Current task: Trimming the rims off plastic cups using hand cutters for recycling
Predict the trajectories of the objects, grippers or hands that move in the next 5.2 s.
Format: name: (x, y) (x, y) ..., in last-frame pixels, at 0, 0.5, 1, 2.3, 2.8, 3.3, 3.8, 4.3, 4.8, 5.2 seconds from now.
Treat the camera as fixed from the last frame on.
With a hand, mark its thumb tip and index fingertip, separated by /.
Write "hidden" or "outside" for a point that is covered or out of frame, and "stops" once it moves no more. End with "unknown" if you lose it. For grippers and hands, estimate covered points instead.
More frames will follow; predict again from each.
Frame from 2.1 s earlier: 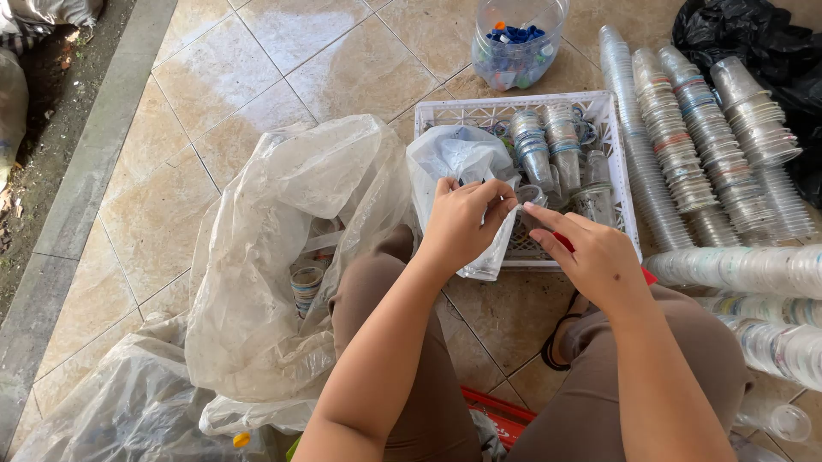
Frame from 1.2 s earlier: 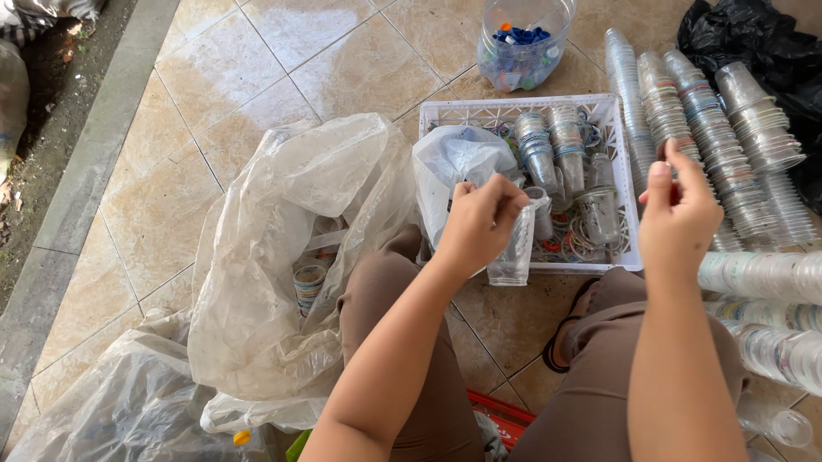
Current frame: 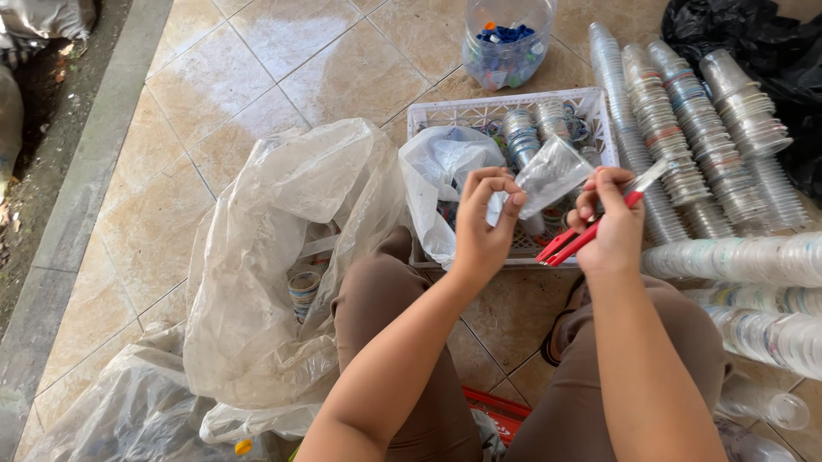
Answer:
clear plastic cup: (550, 178) (556, 184) (517, 205) (500, 197) (511, 199) (517, 203) (525, 215) (514, 208) (526, 205) (533, 216)
red utility knife: (593, 226) (618, 228) (581, 245) (556, 230) (566, 224) (569, 224) (575, 219) (562, 215) (569, 223) (577, 229)
left hand: (519, 187)/(516, 194) (472, 209)/(465, 186) (552, 238)/(520, 173) (536, 223)/(482, 150) (545, 229)/(502, 159) (539, 234)/(505, 161) (540, 245)/(523, 173) (547, 244)/(504, 162) (545, 239)/(516, 157) (551, 251)/(526, 168)
right hand: (606, 170)/(608, 175) (607, 182)/(612, 185) (557, 213)/(555, 213) (550, 228)/(553, 214) (554, 224)/(566, 204) (555, 229)/(567, 205) (568, 228)/(572, 206) (559, 221)/(558, 206) (579, 218)/(568, 208) (584, 213)/(578, 199)

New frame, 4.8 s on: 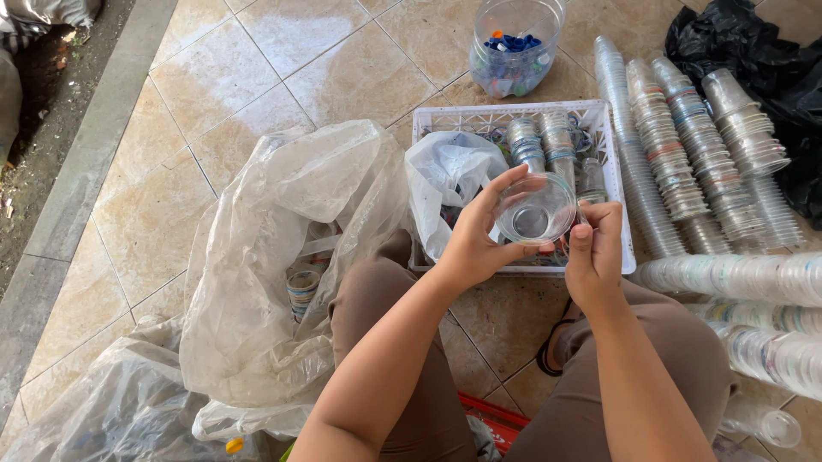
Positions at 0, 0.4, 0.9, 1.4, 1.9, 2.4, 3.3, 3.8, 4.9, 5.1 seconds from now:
clear plastic cup: (534, 212) (541, 223) (529, 216) (522, 231) (431, 190) (471, 210) (512, 208) (513, 210) (498, 213) (502, 218)
red utility knife: (574, 231) (581, 237) (590, 245) (586, 248) (500, 213) (526, 237) (569, 230) (563, 238) (544, 237) (551, 235)
left hand: (552, 246)/(526, 164) (557, 258)/(536, 175) (548, 250)/(526, 161) (543, 271)/(540, 199) (464, 204)/(398, 156) (499, 236)/(470, 170) (535, 233)/(502, 170) (533, 240)/(511, 167) (524, 262)/(476, 162) (527, 267)/(483, 172)
right hand: (585, 227)/(574, 217) (591, 222)/(584, 208) (579, 210)/(573, 214) (575, 222)/(568, 238) (479, 220)/(486, 226) (522, 205)/(508, 196) (548, 206)/(550, 207) (560, 201)/(553, 205) (533, 246)/(543, 225) (540, 244)/(549, 223)

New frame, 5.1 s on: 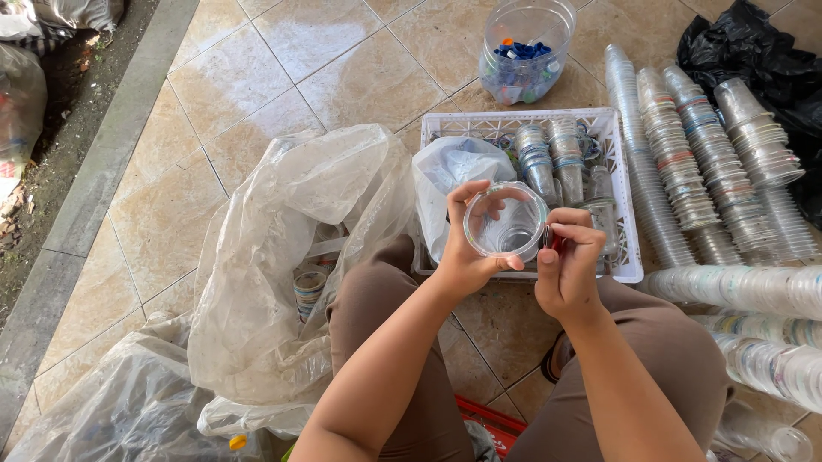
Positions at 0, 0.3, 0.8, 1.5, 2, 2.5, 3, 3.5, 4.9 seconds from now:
clear plastic cup: (506, 223) (509, 212) (499, 237) (513, 232) (518, 225) (524, 225) (524, 226) (525, 227) (524, 218)
red utility knife: (555, 241) (556, 241) (551, 235) (565, 244) (574, 251) (577, 252) (579, 251) (575, 250) (571, 248)
left hand: (530, 273)/(488, 177) (525, 243)/(476, 164) (485, 198)/(503, 184) (516, 222)/(499, 191) (542, 259)/(504, 177) (541, 258)/(519, 189) (540, 248)/(520, 191) (538, 244)/(519, 193) (538, 237)/(501, 174)
right hand: (544, 251)/(554, 229) (543, 247)/(552, 228) (527, 236)/(545, 215) (536, 242)/(551, 223) (547, 256)/(557, 236) (549, 254)/(564, 235) (550, 251)/(566, 235) (548, 253)/(566, 234) (579, 226)/(569, 228)

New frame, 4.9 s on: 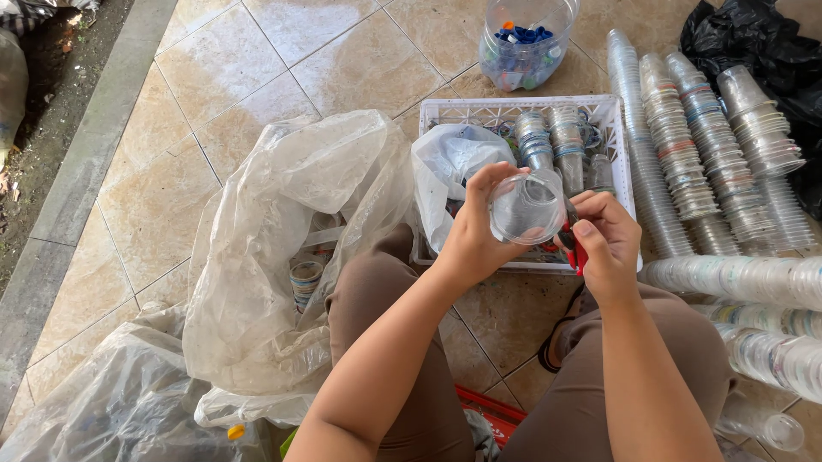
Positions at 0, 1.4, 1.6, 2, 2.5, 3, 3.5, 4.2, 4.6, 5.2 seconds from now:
clear plastic cup: (527, 208) (533, 217) (531, 219) (535, 216) (536, 217) (540, 207) (536, 209) (533, 210) (530, 214) (538, 224)
left hand: (540, 228)/(504, 163) (532, 250)/(533, 190) (527, 248)/(533, 187) (515, 242)/(541, 175) (513, 239)/(538, 178) (544, 235)/(510, 147) (526, 231)/(526, 163) (536, 231)/(530, 171) (526, 236)/(535, 178) (532, 249)/(542, 182)
right hand: (582, 217)/(570, 218) (541, 234)/(560, 223) (545, 235)/(562, 223) (549, 236)/(565, 224) (551, 235)/(568, 224) (552, 234)/(570, 225) (541, 235)/(559, 223) (546, 228)/(567, 218) (541, 234)/(564, 222) (554, 233)/(574, 222)

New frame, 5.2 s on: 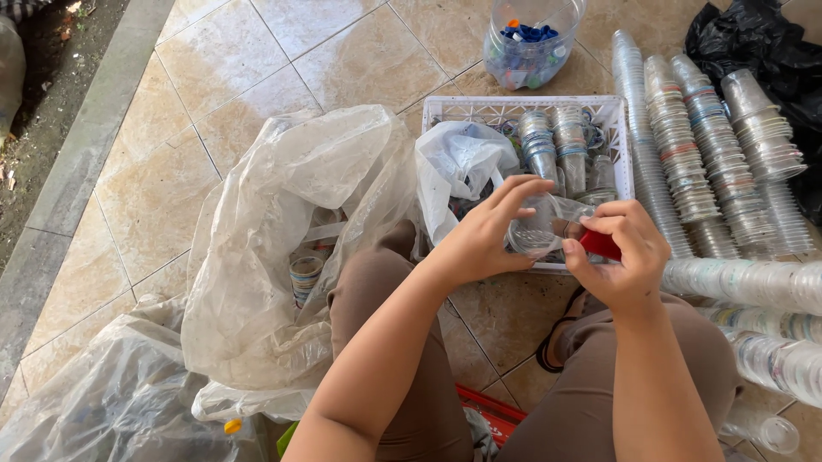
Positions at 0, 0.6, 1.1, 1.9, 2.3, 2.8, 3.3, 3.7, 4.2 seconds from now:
clear plastic cup: (547, 225) (548, 210) (538, 206) (540, 212) (539, 217) (540, 217) (543, 217) (544, 226) (550, 229)
left hand: (539, 250)/(553, 182) (546, 242)/(539, 167) (522, 238)/(536, 167) (538, 237)/(534, 181) (540, 242)/(538, 187) (540, 253)/(543, 187) (539, 248)/(543, 183) (533, 260)/(554, 191) (537, 270)/(558, 198)
right hand: (563, 235)/(583, 224) (568, 237)/(585, 228) (563, 233)/(582, 225) (550, 235)/(572, 227) (548, 240)/(570, 229) (550, 247)/(573, 229) (562, 240)/(583, 224) (560, 251)/(584, 230) (562, 250)/(583, 231)

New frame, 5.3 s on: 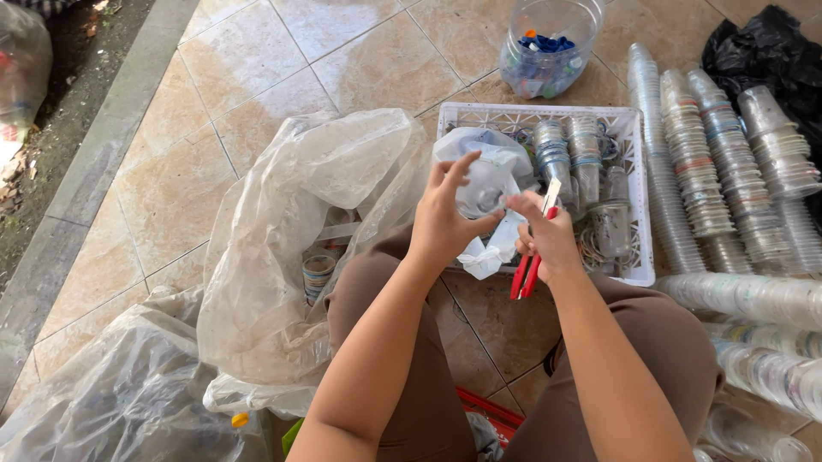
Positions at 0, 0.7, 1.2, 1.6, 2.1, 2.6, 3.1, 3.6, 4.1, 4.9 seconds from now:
clear plastic cup: (485, 193) (557, 201) (606, 200) (645, 197) (604, 204) (594, 216) (653, 217) (659, 242) outside outside
red utility knife: (534, 246) (572, 249) (598, 253) (629, 252) (621, 248) (615, 254) (680, 259) (692, 292) outside outside
left hand: (499, 218)/(476, 154) (529, 214)/(518, 209) (552, 212)/(553, 228) (507, 173)/(500, 157) (566, 209)/(566, 207) (561, 221)/(554, 227) (628, 203)/(625, 193) (642, 255)/(643, 212) (609, 182)/(627, 181) (623, 217)/(616, 227)
right hand: (514, 201)/(515, 203) (584, 196)/(576, 183) (647, 196)/(623, 178) (694, 197)/(662, 185) (637, 201)/(631, 190) (622, 211)/(624, 190) (603, 252)/(685, 196) (730, 237)/(744, 213) outside outside

